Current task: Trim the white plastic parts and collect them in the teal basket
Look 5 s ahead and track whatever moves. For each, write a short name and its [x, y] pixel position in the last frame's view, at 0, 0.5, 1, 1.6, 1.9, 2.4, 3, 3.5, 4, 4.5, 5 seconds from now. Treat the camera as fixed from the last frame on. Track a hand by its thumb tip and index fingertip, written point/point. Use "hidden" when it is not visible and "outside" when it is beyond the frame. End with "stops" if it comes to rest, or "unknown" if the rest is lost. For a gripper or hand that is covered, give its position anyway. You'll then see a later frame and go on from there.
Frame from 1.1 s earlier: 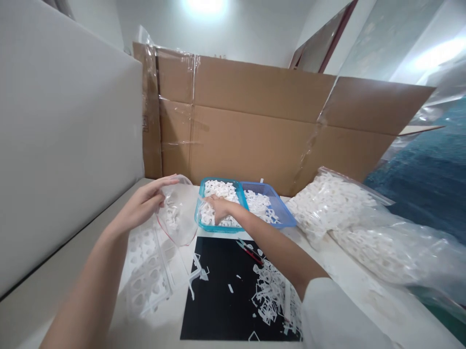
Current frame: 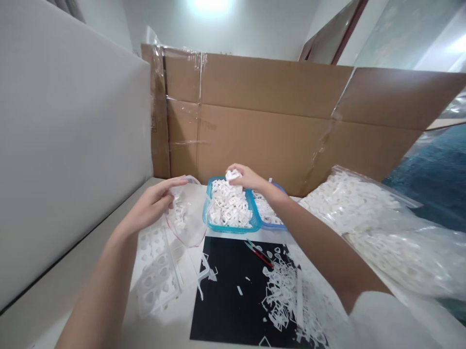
handful of white plastic parts: [233, 176] [188, 205] hidden hidden hidden hidden hidden hidden hidden hidden hidden
handful of white plastic parts: hidden hidden hidden hidden [230, 216] [233, 204] [185, 202] hidden hidden hidden hidden
handful of white plastic parts: hidden hidden hidden hidden hidden hidden hidden hidden hidden [214, 214] [223, 204]
left hand: [171, 198]/[188, 184] [168, 197]/[184, 180] [164, 194]/[179, 175] [172, 194]/[186, 180] [175, 195]/[188, 180] [176, 198]/[190, 183] [172, 196]/[185, 180] [169, 194]/[182, 178] [172, 193]/[183, 178] [173, 193]/[183, 179] [175, 195]/[187, 181]
right hand: [225, 177]/[224, 172] [179, 198]/[175, 199] unknown

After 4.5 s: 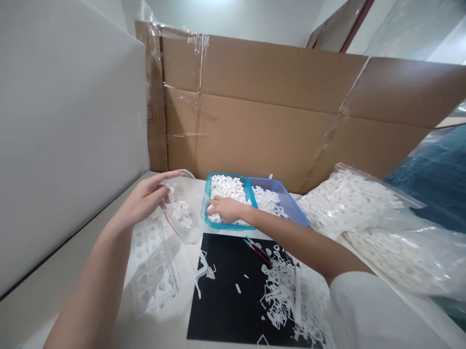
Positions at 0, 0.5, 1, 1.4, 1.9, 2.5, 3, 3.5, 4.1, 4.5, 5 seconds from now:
handful of white plastic parts: [213, 210] [223, 200] [240, 171] [192, 193] hidden hidden hidden hidden hidden hidden hidden
handful of white plastic parts: hidden hidden hidden hidden hidden hidden hidden [230, 207] [233, 173] [182, 208] hidden
left hand: [169, 189]/[181, 174] [172, 191]/[185, 175] [173, 191]/[186, 176] [169, 191]/[183, 175] [162, 187]/[174, 168] [170, 187]/[181, 169] [173, 187]/[183, 171] [171, 187]/[183, 172] [171, 200]/[184, 175] [165, 201]/[181, 178] [160, 194]/[178, 175]
right hand: [213, 221]/[207, 214] [220, 204]/[218, 197] [227, 173]/[228, 171] [183, 202]/[186, 192] [160, 207]/[156, 199] [239, 216]/[228, 201] [235, 219]/[225, 208] [229, 216]/[225, 207] [220, 179]/[219, 173] [176, 215]/[173, 210] [200, 215]/[191, 213]

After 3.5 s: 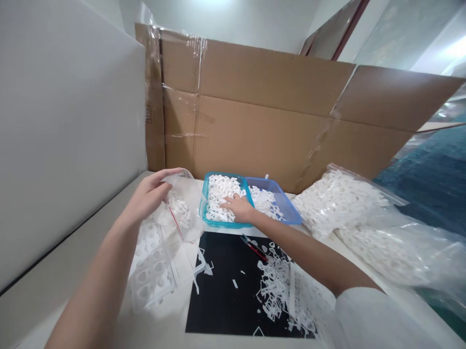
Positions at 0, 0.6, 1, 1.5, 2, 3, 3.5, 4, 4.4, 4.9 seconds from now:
handful of white plastic parts: [227, 207] [230, 173] [181, 207] hidden hidden hidden hidden hidden hidden hidden
handful of white plastic parts: hidden hidden hidden hidden hidden [219, 189] [182, 201] hidden hidden hidden
left hand: [171, 185]/[182, 171] [171, 198]/[183, 174] [165, 199]/[181, 177] [160, 192]/[178, 174] [167, 192]/[182, 178] [169, 194]/[185, 179] [167, 191]/[184, 180] [164, 190]/[182, 176] [166, 188]/[183, 176] [170, 189]/[186, 177]
right hand: [227, 215]/[222, 207] [218, 179]/[217, 173] [175, 213]/[172, 208] [198, 213]/[190, 211] [217, 198]/[215, 184] [218, 189]/[218, 183] [176, 211]/[177, 200] unknown

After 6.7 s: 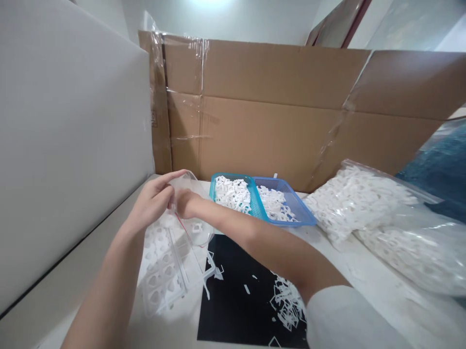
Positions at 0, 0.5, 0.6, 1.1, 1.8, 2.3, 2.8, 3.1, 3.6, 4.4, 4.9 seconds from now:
handful of white plastic parts: hidden hidden hidden hidden [232, 195] [193, 201] hidden hidden hidden hidden hidden
right hand: [162, 208]/[164, 201] [243, 225]/[222, 197] [241, 226]/[219, 200] [228, 216]/[222, 208] [226, 198]/[225, 192] [192, 211]/[184, 200] [172, 217]/[162, 204] [208, 187]/[204, 181] [217, 194]/[216, 185] stops

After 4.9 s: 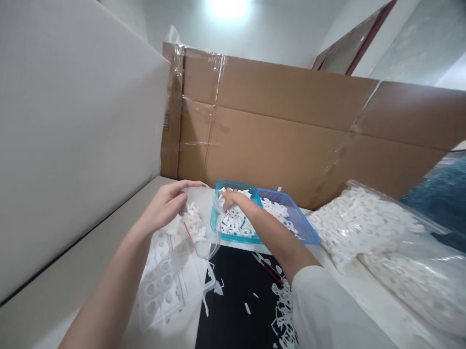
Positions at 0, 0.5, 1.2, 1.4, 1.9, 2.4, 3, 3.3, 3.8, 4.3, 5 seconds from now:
handful of white plastic parts: hidden hidden [235, 192] [242, 181] [187, 211] hidden hidden hidden hidden hidden hidden
left hand: [183, 198]/[201, 186] [185, 198]/[201, 187] [184, 199]/[200, 187] [184, 200]/[202, 188] [181, 200]/[199, 188] [177, 194]/[190, 176] [180, 193]/[192, 178] [182, 193]/[193, 179] [185, 194]/[196, 181] stops

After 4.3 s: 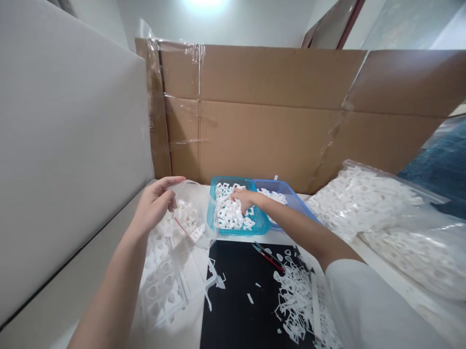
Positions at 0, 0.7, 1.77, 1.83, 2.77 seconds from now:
left hand: [173, 195]/[184, 181] [173, 196]/[185, 182] [174, 198]/[187, 185] [173, 198]/[185, 184] [181, 194]/[188, 190]

